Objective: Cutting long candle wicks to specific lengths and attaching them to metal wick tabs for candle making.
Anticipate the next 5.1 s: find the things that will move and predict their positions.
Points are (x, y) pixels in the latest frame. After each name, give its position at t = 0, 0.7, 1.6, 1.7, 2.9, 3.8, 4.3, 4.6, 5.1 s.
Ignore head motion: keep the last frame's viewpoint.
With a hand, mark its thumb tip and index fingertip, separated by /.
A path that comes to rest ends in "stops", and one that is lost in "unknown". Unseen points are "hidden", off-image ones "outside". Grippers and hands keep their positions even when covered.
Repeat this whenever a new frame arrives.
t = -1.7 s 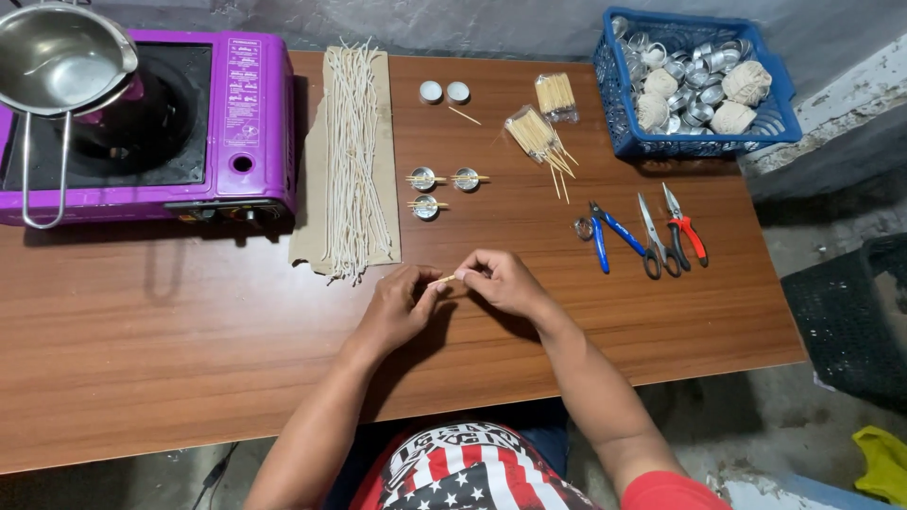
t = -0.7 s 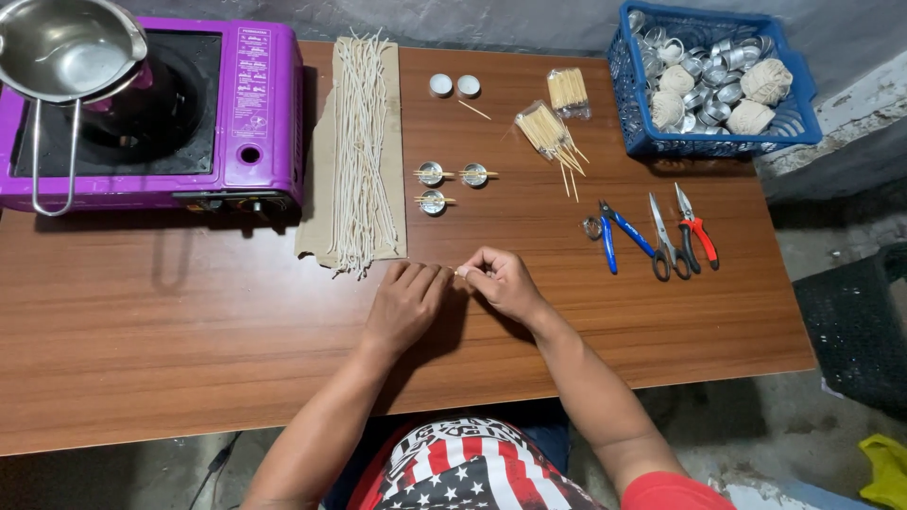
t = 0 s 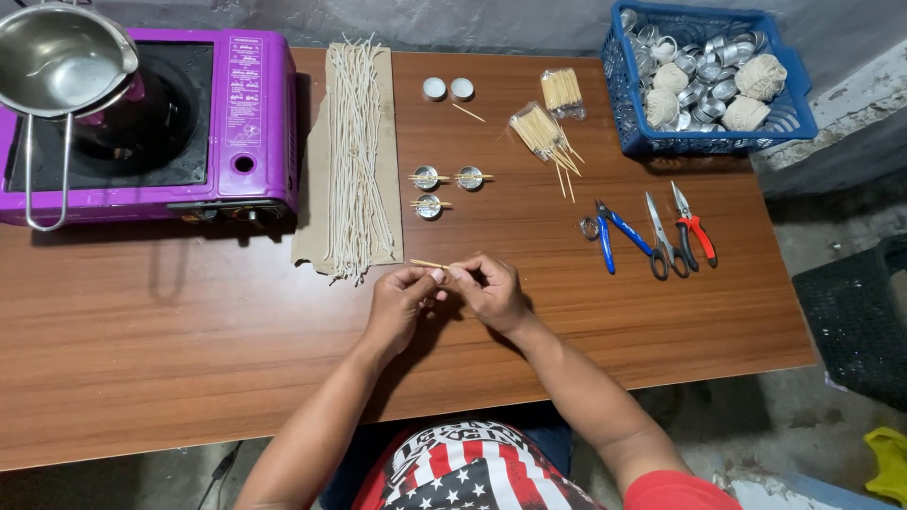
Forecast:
short wick piece: hidden hidden hidden hidden (409, 264) (389, 283) (391, 280) (390, 284) (388, 289)
left hand: (442, 274)/(442, 276) (445, 270)/(443, 272) (447, 279)/(447, 275) (441, 277)/(443, 280) (404, 258)/(407, 253) (383, 292)/(380, 289) (377, 291)/(387, 287) (374, 291)/(376, 291) (382, 282)/(376, 284)

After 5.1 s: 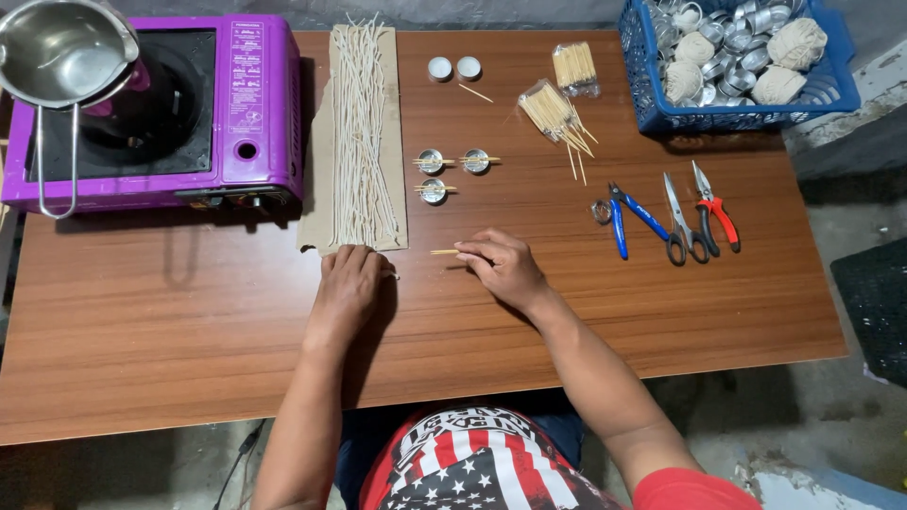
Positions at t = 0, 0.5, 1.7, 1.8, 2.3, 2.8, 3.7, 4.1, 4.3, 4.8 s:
bound toothpick wick holder: (451, 252) (451, 253) (455, 252) (454, 252) (450, 264) (452, 267) (452, 279) (453, 280) (453, 286) (452, 278)
short wick piece: (393, 275) (393, 277) (427, 244) (431, 247) (435, 254) (433, 259) (443, 273) (446, 276) (449, 282) (452, 274)
left hand: (386, 268)/(380, 270) (386, 273)/(382, 271) (422, 247)/(424, 240) (425, 252)/(426, 244) (433, 263)/(425, 251) (432, 265)/(422, 254) (441, 285)/(422, 263) (441, 286)/(422, 265) (444, 296)/(424, 274) (446, 284)/(445, 259)
right hand: (463, 256)/(454, 247) (462, 256)/(454, 247) (461, 266)/(461, 252) (461, 264)/(459, 250) (458, 274)/(455, 263) (460, 279)/(459, 268) (463, 289)/(460, 278) (464, 289)/(463, 280) (465, 296)/(462, 287) (462, 287)/(459, 280)

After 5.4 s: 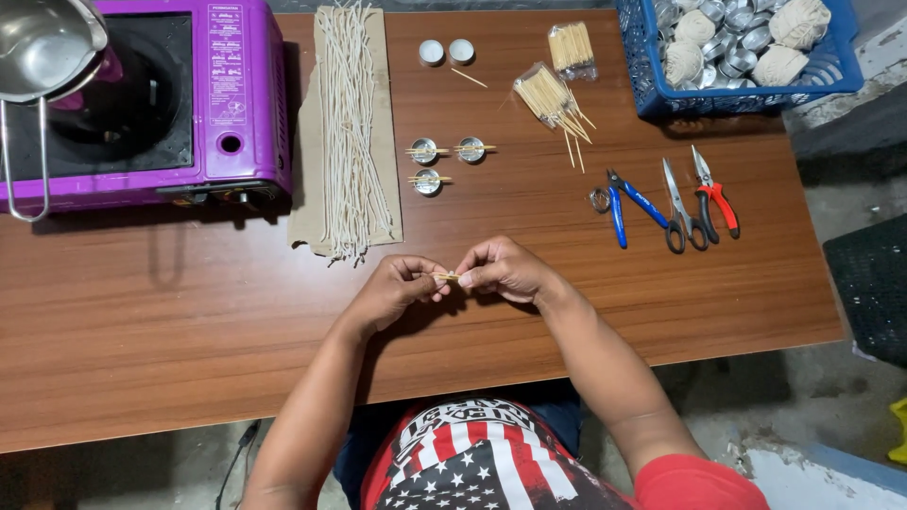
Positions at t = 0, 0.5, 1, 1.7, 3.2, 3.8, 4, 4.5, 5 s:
bound toothpick wick holder: (449, 278) (446, 275) (445, 271) (445, 269) (447, 262) stops
left hand: (445, 281)/(449, 275) (443, 281)/(447, 273) (440, 281)/(444, 271) (443, 279)/(447, 269) (443, 270)/(448, 255) (438, 261)/(439, 263) stops
right hand: (460, 286)/(458, 277) (456, 287)/(454, 278) (461, 272)/(462, 271) (461, 270)/(460, 269) (464, 262)/(459, 259) stops

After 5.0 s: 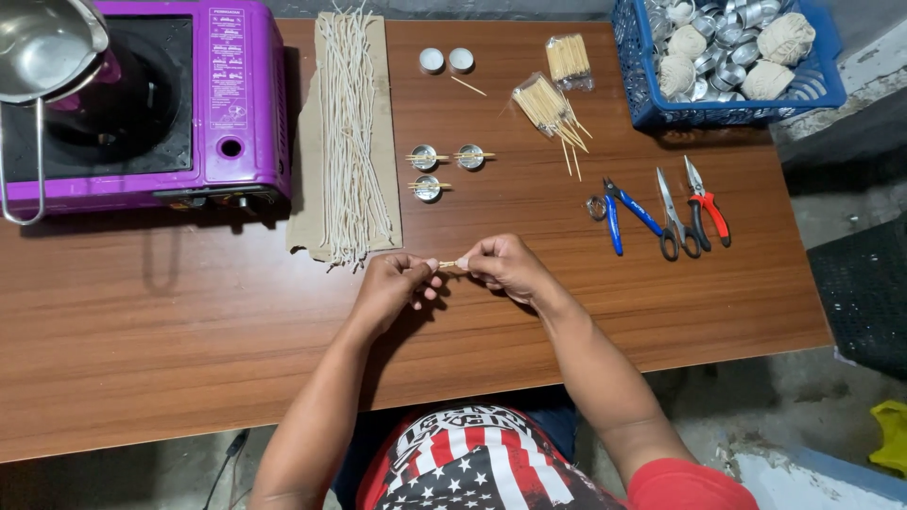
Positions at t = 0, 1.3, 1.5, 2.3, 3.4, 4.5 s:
right hand: (466, 266)/(464, 265) (469, 263)/(464, 261) (486, 246)/(480, 236) (742, 69)/(723, 68) (739, 69)/(734, 69) (549, 175)/(559, 140)

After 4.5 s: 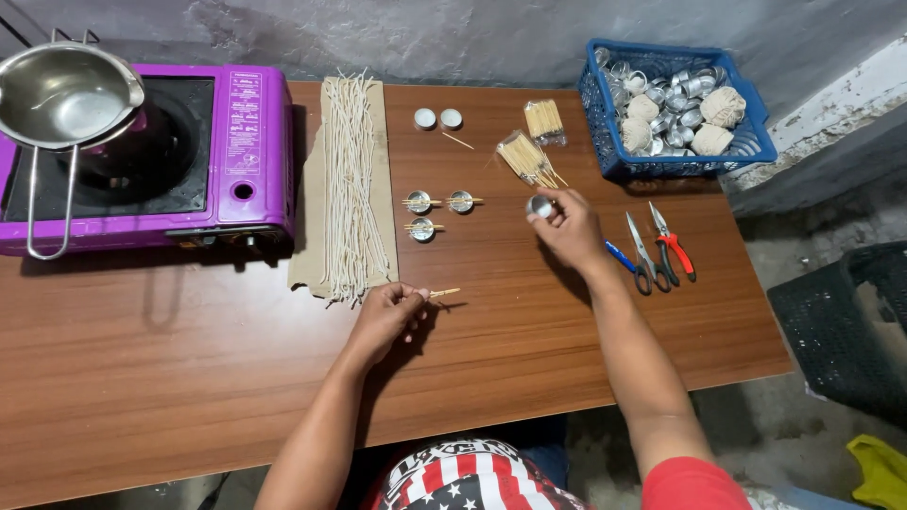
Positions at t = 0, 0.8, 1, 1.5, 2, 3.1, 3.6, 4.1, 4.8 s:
bound toothpick wick holder: (441, 293) (441, 295) (442, 295) (441, 295) (441, 294) (461, 259) (468, 230) stops
short wick piece: (437, 295) (437, 296) (437, 296) (437, 296) (437, 296) (460, 259) (465, 230) stops
aluminium tealight cup: (540, 208) (466, 230) stops
right hand: (534, 220)/(541, 189) (463, 247)/(472, 210) (463, 245)/(471, 209) (462, 246)/(470, 209) (463, 247)/(469, 209) (481, 261)/(478, 257) (486, 232)/(482, 227) (488, 231)/(483, 225) (466, 246)/(474, 221)

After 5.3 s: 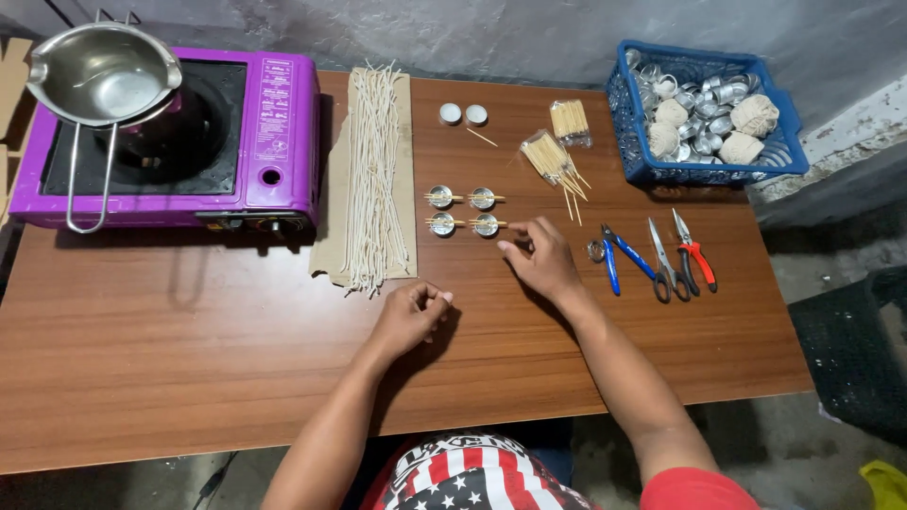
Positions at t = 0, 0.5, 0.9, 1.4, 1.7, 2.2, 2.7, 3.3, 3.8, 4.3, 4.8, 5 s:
long white wick: hidden hidden hidden hidden hidden hidden (417, 277) (454, 285) (405, 321) (364, 321) (356, 319) (356, 320)
left hand: (443, 302)/(445, 308) (460, 330)/(457, 323) (330, 268)/(329, 265) (340, 274)/(337, 272) (333, 270)/(330, 272) (360, 285)/(356, 287) (420, 289)/(413, 268) (447, 287)/(443, 277) (448, 322)/(447, 311) (440, 317)/(446, 307) (435, 306)/(438, 302) (438, 307)/(442, 303)
right hand: (503, 249)/(509, 228) (496, 318)/(499, 313) (497, 318)/(500, 314) (497, 317)/(500, 313) (497, 317)/(500, 313) (438, 313)/(433, 297) (430, 295)/(427, 282) (477, 303)/(476, 292) (484, 316)/(483, 309) (607, 268)/(605, 261) (668, 292)/(682, 273) (661, 295)/(669, 277)

